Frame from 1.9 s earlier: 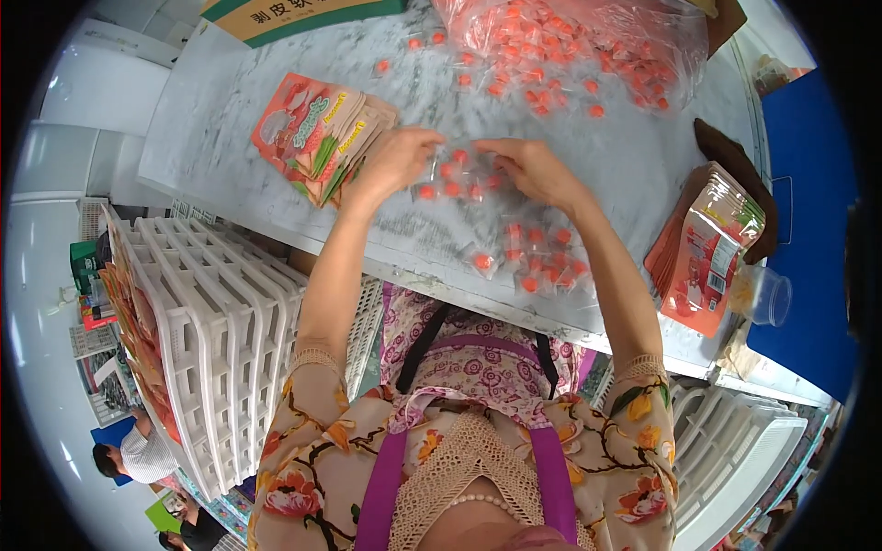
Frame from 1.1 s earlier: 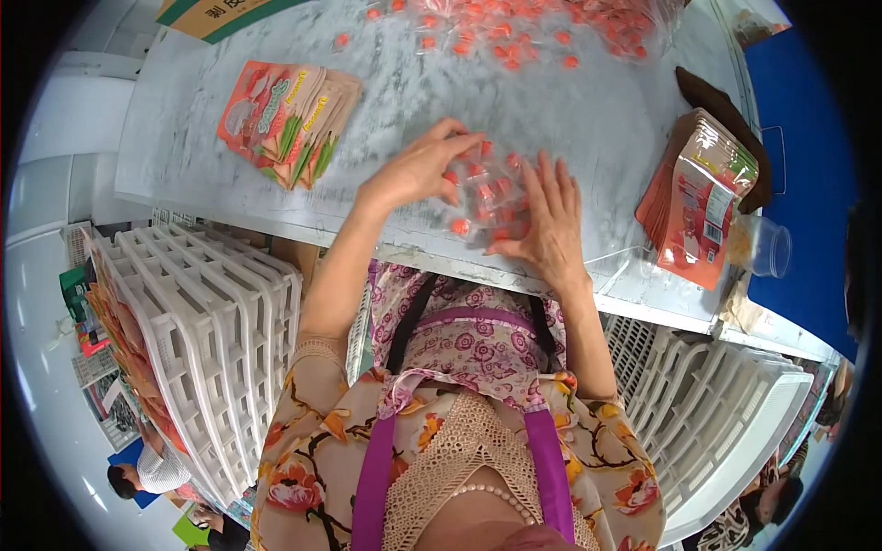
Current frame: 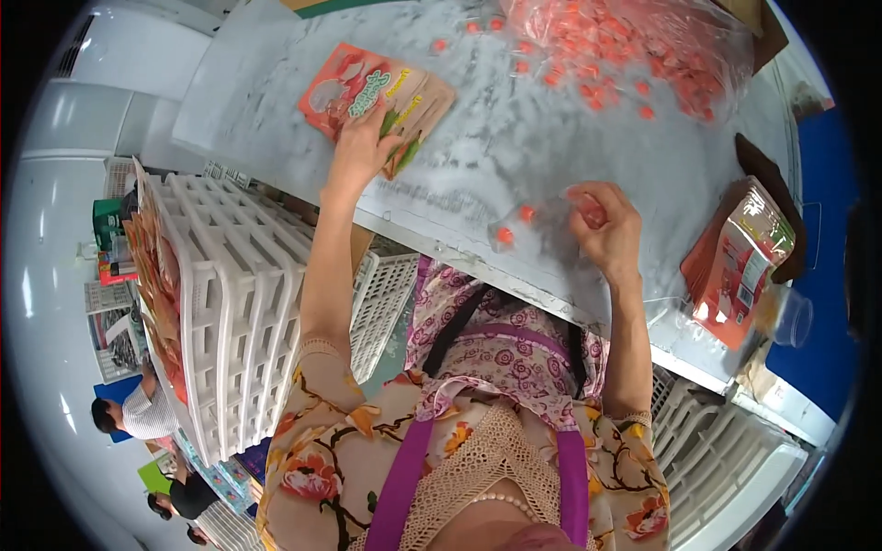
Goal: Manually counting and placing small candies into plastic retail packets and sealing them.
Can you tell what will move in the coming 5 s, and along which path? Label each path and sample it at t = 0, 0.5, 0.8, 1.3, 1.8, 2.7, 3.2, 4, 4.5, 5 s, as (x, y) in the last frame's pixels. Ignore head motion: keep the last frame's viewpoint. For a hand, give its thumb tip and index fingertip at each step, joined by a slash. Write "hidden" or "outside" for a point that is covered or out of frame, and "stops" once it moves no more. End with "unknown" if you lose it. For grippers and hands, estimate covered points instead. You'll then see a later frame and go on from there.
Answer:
red Peeled Fudge pouch: (353, 94) (354, 89) (411, 83) (461, 105) (469, 105) (468, 127) (474, 122) (484, 111) (481, 107) (481, 102)
red Peeled Fudge pouch: hidden hidden (436, 90) (476, 153) (535, 146) stops
bunch of wrapped red candies: (590, 211) (573, 203) (544, 203) (514, 192) (511, 190) (542, 201) (552, 179) (548, 131) (554, 117) (525, 98)
left hand: (403, 145)/(390, 108) (388, 121)/(382, 99) (417, 134)/(404, 136) (482, 165)/(463, 164) (467, 121)/(486, 113) (528, 140)/(530, 129) (527, 136)/(527, 129) (536, 100)/(543, 87) stops
right hand: (580, 215)/(577, 195) (567, 207)/(560, 192) (540, 205)/(532, 190) (517, 200)/(504, 162) (513, 192)/(500, 171) (532, 145)/(530, 152) (547, 142)/(532, 149) (557, 118)/(549, 100) (564, 117)/(554, 100) (553, 118)/(552, 115)

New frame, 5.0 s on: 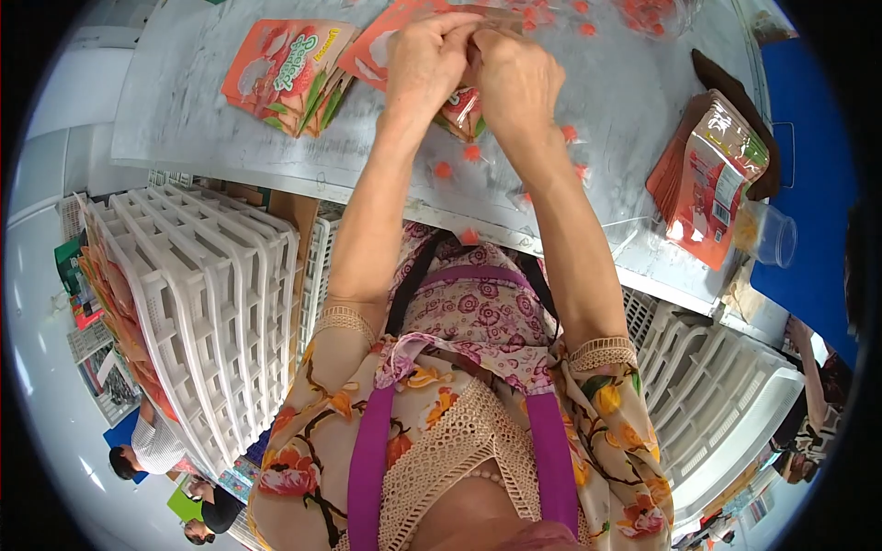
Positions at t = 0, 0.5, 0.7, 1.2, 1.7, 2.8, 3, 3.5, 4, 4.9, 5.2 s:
red Peeled Fudge pouch: (397, 44) (394, 26) (386, 27) (427, 43) (410, 44) (450, 53) (455, 59) (495, 65) (529, 63) (478, 80) (483, 77)
bunch of wrapped red candies: (439, 30) (395, 16) (385, 21) (430, 38) (415, 41) hidden hidden hidden (543, 30) (499, 67) (489, 77)
small handful of wrapped red candies: (464, 163) (478, 192) (487, 179) (540, 178) (539, 170) hidden hidden hidden hidden hidden hidden
left hand: (462, 26)/(469, 18) outside (354, 1)/outside (403, 13)/(401, 3) (390, 20)/(393, 7) (493, 35)/(503, 34) (502, 43)/(510, 40) (549, 55)/(553, 45) (506, 28)/(503, 8) (408, 56)/(418, 56) (448, 84)/(448, 61)
right hand: (481, 48)/(480, 46) (442, 205)/(447, 175) (465, 190)/(469, 169) (518, 182)/(533, 163) (494, 196)/(519, 164) (528, 62)/(532, 58) (526, 76)/(536, 67) (594, 30)/outside (535, 109)/(558, 75) (564, 72)/(569, 70) (558, 75)/(559, 73)

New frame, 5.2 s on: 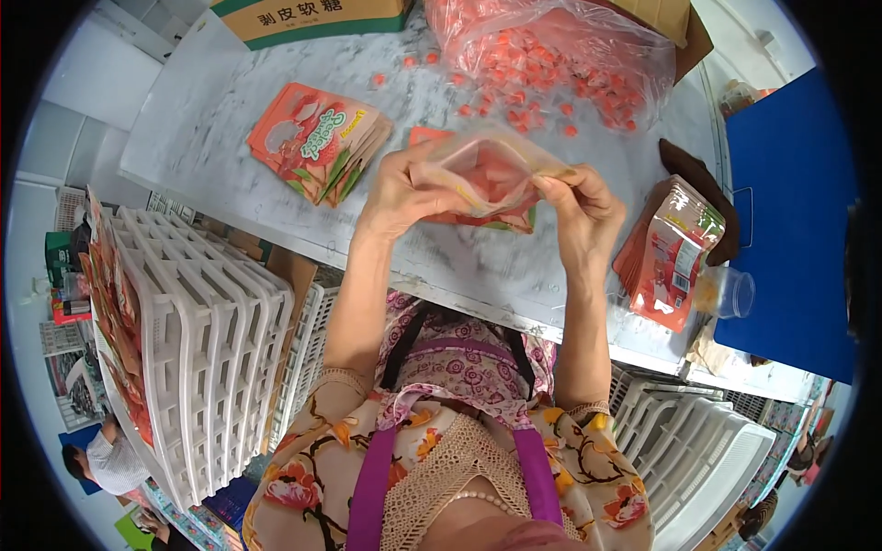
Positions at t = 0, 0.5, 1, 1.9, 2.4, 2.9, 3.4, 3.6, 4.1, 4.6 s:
red Peeled Fudge pouch: (485, 176) (475, 211) (469, 221) (263, 342) (113, 474) hidden hidden hidden hidden hidden
red Peeled Fudge pouch: (469, 200) (469, 200) (469, 200) (469, 200) (434, 194) (467, 175) (405, 223) (377, 244) (368, 244) (362, 239)
bunch of wrapped red candies: hidden hidden hidden hidden hidden hidden (523, 115) (513, 104) (553, 191) (553, 203)
left hand: (458, 180)/(459, 160) (466, 194)/(470, 180) (469, 204)/(475, 188) (243, 326)/(238, 309) (91, 474)/(91, 463) (215, 319)/(206, 299) (460, 254)/(459, 216) (433, 254)/(419, 216) (422, 272)/(415, 235) (396, 253)/(395, 246)
right hand: (542, 176)/(543, 175) (494, 202)/(509, 177) (487, 211)/(510, 189) (325, 299)/(323, 255) (430, 221)/(419, 203) (527, 201)/(533, 175) (524, 137)/(531, 113) (493, 112)/(500, 91) (500, 219)/(508, 199) (427, 267)/(413, 253)

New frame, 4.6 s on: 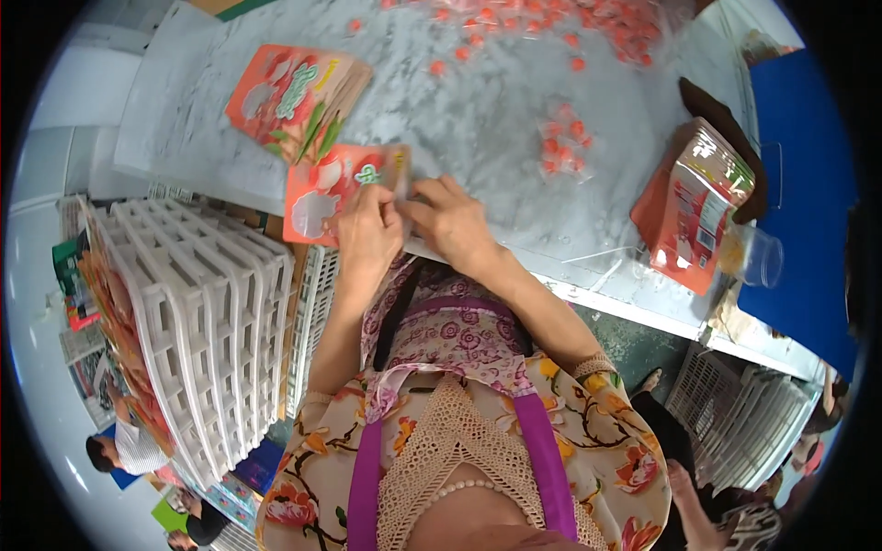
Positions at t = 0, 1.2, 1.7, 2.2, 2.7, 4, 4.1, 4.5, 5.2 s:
red Peeled Fudge pouch: (347, 196) (341, 169) (348, 165) (346, 165) (345, 164) (354, 167) stops
bunch of wrapped red candies: (564, 145) (567, 158) (537, 204) stops
left hand: (388, 206)/(386, 199) (341, 184)/(345, 165) (364, 168)/(364, 153) (369, 170)/(368, 156) (379, 176)/(376, 161) (389, 176)/(386, 162) stops
right hand: (423, 220)/(406, 205) (532, 178)/(538, 151) (612, 205)/(611, 181) (575, 212)/(572, 188) (596, 161)/(599, 149) (502, 131)/(506, 106) (474, 82)/(484, 62) (439, 66)/(462, 48) (469, 66)/(463, 53)

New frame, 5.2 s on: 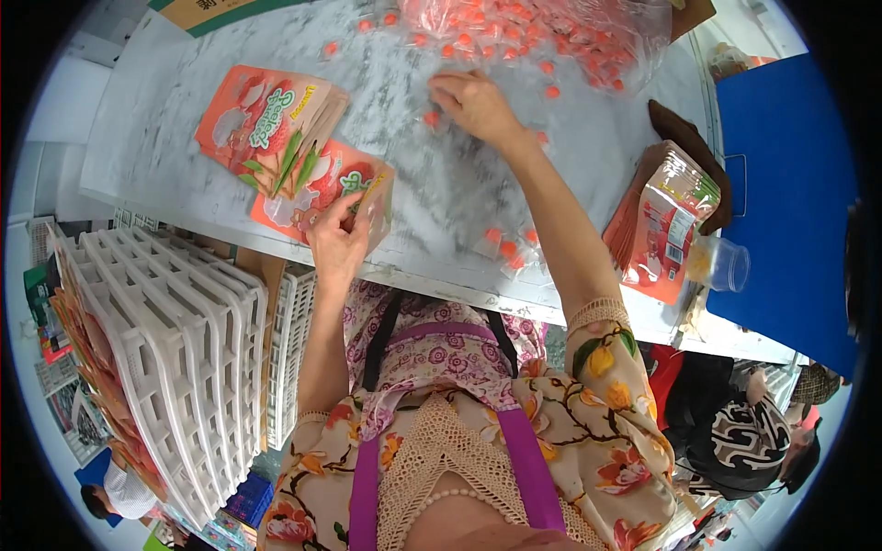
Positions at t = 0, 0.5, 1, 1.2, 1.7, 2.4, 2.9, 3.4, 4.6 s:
right hand: (442, 94)/(437, 80) (545, 119)/(529, 102) (430, 123)/(432, 103) (470, 155)/(472, 139) (529, 80)/(532, 66) (532, 83)/(525, 72) (524, 95)/(511, 79) (510, 97)/(487, 82) (432, 101)/(413, 91)

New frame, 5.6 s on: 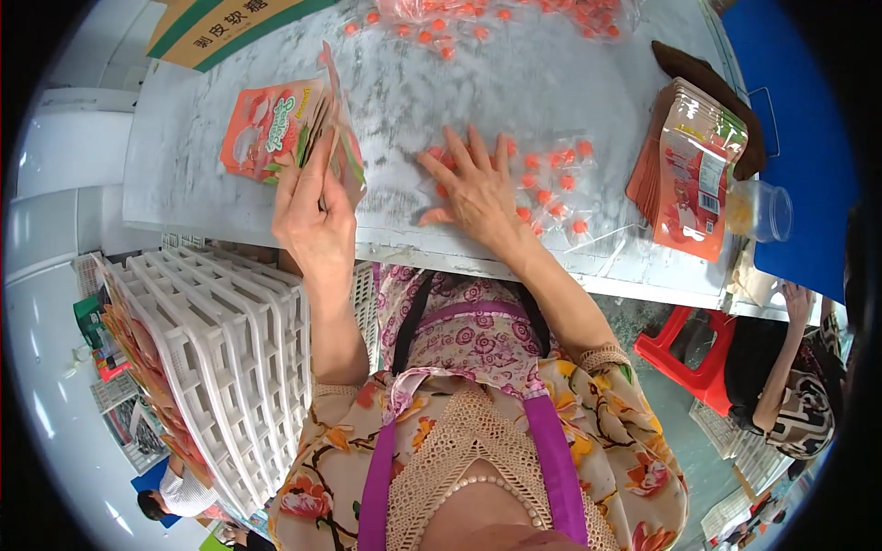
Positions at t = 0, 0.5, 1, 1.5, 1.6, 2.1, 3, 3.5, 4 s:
red Peeled Fudge pouch: (335, 135) (358, 124) (386, 108) (407, 114) (411, 122) (393, 120) (390, 112) (444, 108) (427, 123)
bunch of wrapped red candies: (503, 186) (514, 183) (491, 184) (509, 151) (485, 139) (466, 128) (450, 125) (440, 125) (429, 124)
left hand: (322, 180)/(327, 136) (346, 163)/(352, 121) (378, 156)/(398, 112) (441, 135)/(450, 112) (448, 137)/(456, 118) (443, 112)/(450, 97) (435, 97)/(435, 87) (439, 88)/(445, 74) (410, 99)/(410, 81)
right hand: (430, 214)/(429, 153) (492, 190)/(487, 160) (474, 204)/(475, 179) (506, 107)/(498, 107) (498, 95)/(489, 95) (486, 116)/(474, 115) (453, 120)/(454, 102) (472, 130)/(471, 100) (529, 189)/(542, 157)

